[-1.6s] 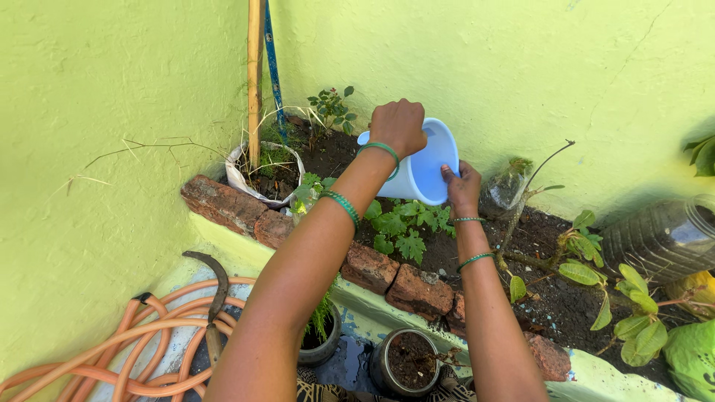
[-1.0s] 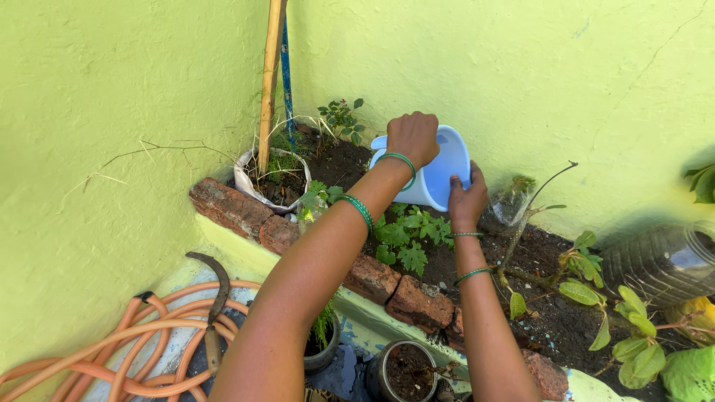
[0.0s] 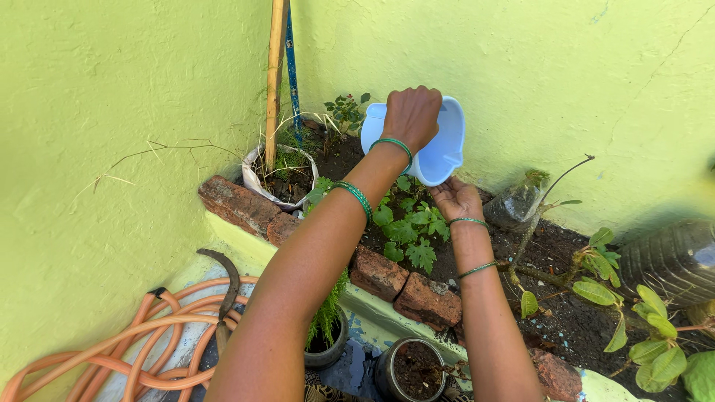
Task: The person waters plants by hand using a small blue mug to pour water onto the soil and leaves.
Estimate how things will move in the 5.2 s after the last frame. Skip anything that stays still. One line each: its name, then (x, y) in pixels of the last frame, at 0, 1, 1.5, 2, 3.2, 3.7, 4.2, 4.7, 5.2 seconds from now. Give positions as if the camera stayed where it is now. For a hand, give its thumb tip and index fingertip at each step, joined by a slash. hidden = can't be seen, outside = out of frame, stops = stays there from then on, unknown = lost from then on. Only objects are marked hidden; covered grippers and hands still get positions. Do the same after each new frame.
light blue plastic mug: (425, 142) (413, 170) (400, 175) (389, 155) (446, 197) (475, 201) (490, 213) (507, 232) (514, 241)
left hand: (422, 111)/(426, 113) (415, 148)/(417, 147) (401, 152)/(397, 149) (373, 134)/(374, 137) (446, 174)/(443, 174) (466, 175)/(461, 176) (479, 188)/(474, 189) (508, 207)/(504, 207) (516, 215)/(513, 217)
right hand: (453, 178)/(440, 170) (418, 173)/(413, 163) (437, 167)/(423, 161) (445, 170)/(430, 167) (450, 195)/(449, 186) (559, 187)/(539, 184) (573, 204)/(555, 204) (507, 217)/(501, 215) (509, 229)/(505, 227)

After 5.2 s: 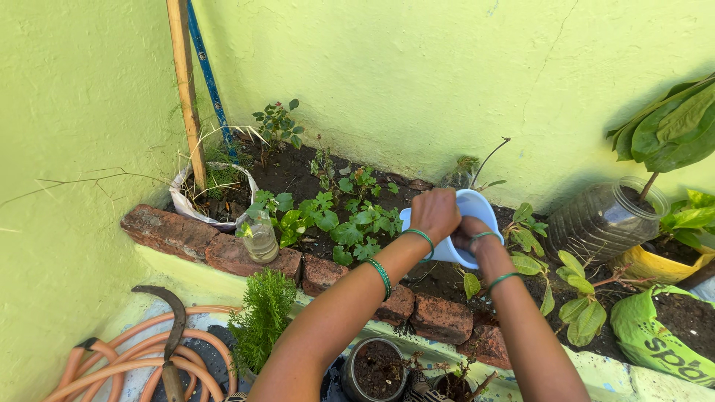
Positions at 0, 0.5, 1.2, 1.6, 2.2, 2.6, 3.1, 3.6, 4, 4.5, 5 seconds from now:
light blue plastic mug: (452, 228) (424, 210) (429, 209) (439, 216) (454, 224) (458, 220) (463, 220) (473, 211) (457, 201) (441, 203) (453, 194)
left hand: (451, 203)/(449, 205) (413, 188)/(411, 190) (417, 186)/(414, 188) (435, 190)/(430, 190) (449, 195)/(447, 197) (447, 195)/(443, 196) (452, 195)/(449, 195) (470, 185)/(465, 183) (451, 175)/(447, 171) (431, 180)/(427, 181) (444, 170)/(439, 170)
right hand: (451, 215)/(448, 215) (493, 186)/(484, 189) (502, 179)/(489, 181) (453, 199)/(447, 202) (464, 203)/(466, 212) (519, 188)/(526, 208) (516, 178)/(514, 182) (457, 200)/(462, 189) (461, 182)/(468, 193) (505, 152)/(499, 152) (479, 156)/(473, 162)

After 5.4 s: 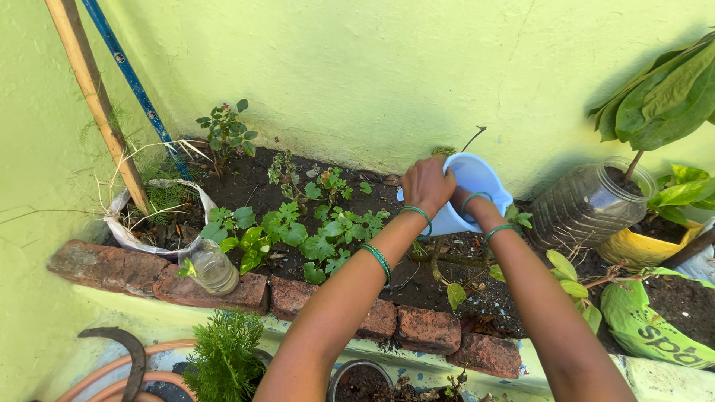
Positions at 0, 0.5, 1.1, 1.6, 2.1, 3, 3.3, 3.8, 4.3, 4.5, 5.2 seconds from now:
light blue plastic mug: (459, 197) (435, 190) (443, 189) (437, 197) (455, 204) (430, 202) (431, 203) (462, 209) (444, 209) (450, 209) (462, 206)
left hand: (448, 171)/(444, 167) (425, 165)/(421, 166) (429, 166)/(424, 168) (426, 173)/(421, 173) (444, 183)/(440, 178) (416, 180)/(411, 179) (422, 180)/(417, 178) (453, 185)/(448, 177) (430, 185)/(425, 181) (436, 184)/(431, 182) (453, 181)/(448, 176)
right hand: (444, 195)/(445, 188) (451, 181)/(468, 198) (464, 221)/(457, 228) (459, 200)/(451, 202) (435, 208)/(433, 205) (452, 219)/(449, 226) (450, 204)/(448, 207) (441, 205)/(440, 197) (501, 208)/(495, 203) (520, 202)/(511, 197) (448, 210)/(444, 207)

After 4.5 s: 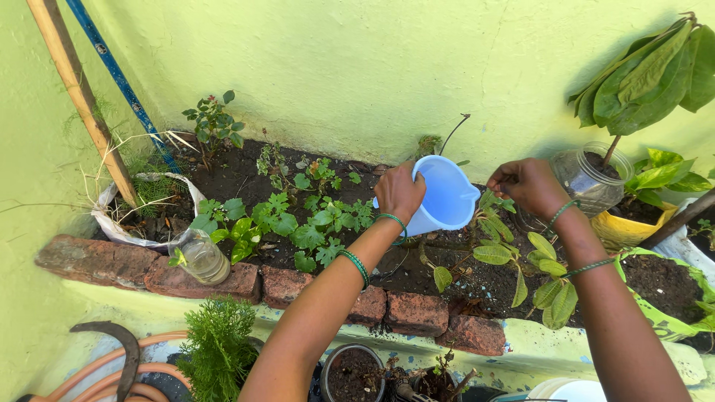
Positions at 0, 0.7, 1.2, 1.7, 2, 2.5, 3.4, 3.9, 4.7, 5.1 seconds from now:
light blue plastic mug: (432, 198) (442, 193) (453, 193) (465, 197) (467, 195) (478, 199) (477, 200) (475, 201) (494, 199) (499, 199)
left hand: (418, 174)/(413, 172) (433, 170)/(428, 165) (444, 166)/(440, 165) (452, 168)/(447, 165) (458, 167)/(452, 165) (473, 171)/(466, 168) (471, 171)/(467, 175) (471, 171)/(465, 174) (503, 173)/(498, 169) (504, 169)/(498, 168)
right hand: (499, 189)/(490, 184) (432, 200)/(429, 197) (494, 201)/(487, 196) (528, 222)/(522, 219) (519, 197)/(516, 193) (452, 190)/(450, 182) (542, 217)/(564, 237) (546, 225)/(547, 233) (480, 203)/(480, 206) (573, 205)/(580, 224)

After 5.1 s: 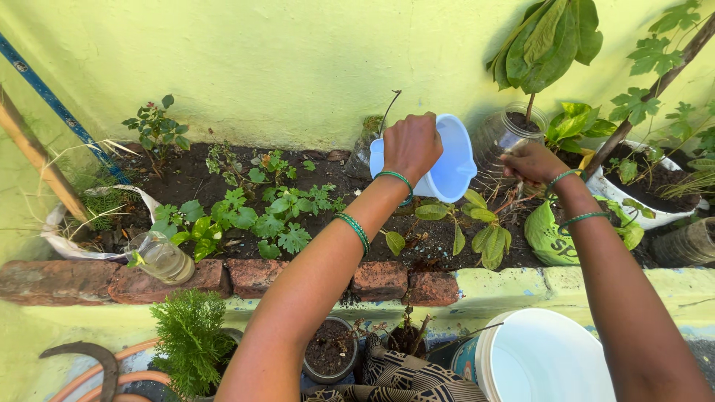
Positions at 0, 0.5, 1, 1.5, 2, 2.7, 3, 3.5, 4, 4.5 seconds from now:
right hand: (501, 159)/(510, 175) (516, 172)/(514, 178) (495, 153)/(500, 162) (410, 168)/(406, 149) (466, 156)/(482, 173) (533, 173)/(534, 176) (507, 160)/(508, 163) (420, 170)/(414, 157) (441, 158)/(451, 169) (502, 165)/(514, 184)

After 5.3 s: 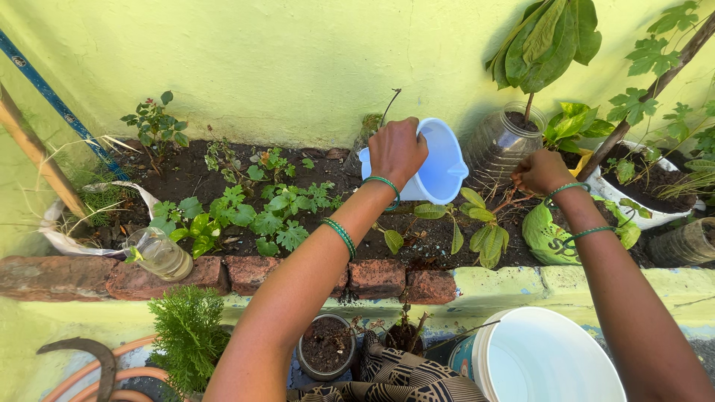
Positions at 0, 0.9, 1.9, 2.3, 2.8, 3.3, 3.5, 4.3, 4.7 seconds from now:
light blue plastic mug: (422, 163) (421, 164) (417, 163) (403, 161) (395, 164) (403, 161) (399, 163) (402, 165) (406, 167)
left hand: (418, 137)/(411, 137) (420, 139)/(413, 139) (407, 136)/(402, 138) (391, 135)/(387, 135) (391, 137)/(385, 134) (398, 133)/(390, 131) (391, 134)/(387, 131) (390, 138)/(387, 136) (394, 140)/(389, 140)
right hand: (518, 179)/(515, 176) (410, 164)/(411, 149) (479, 184)/(493, 203) (451, 171)/(453, 186) (405, 166)/(404, 167) (401, 160)/(404, 163) (431, 152)/(447, 171) (473, 184)/(482, 199) (500, 189)/(502, 195)

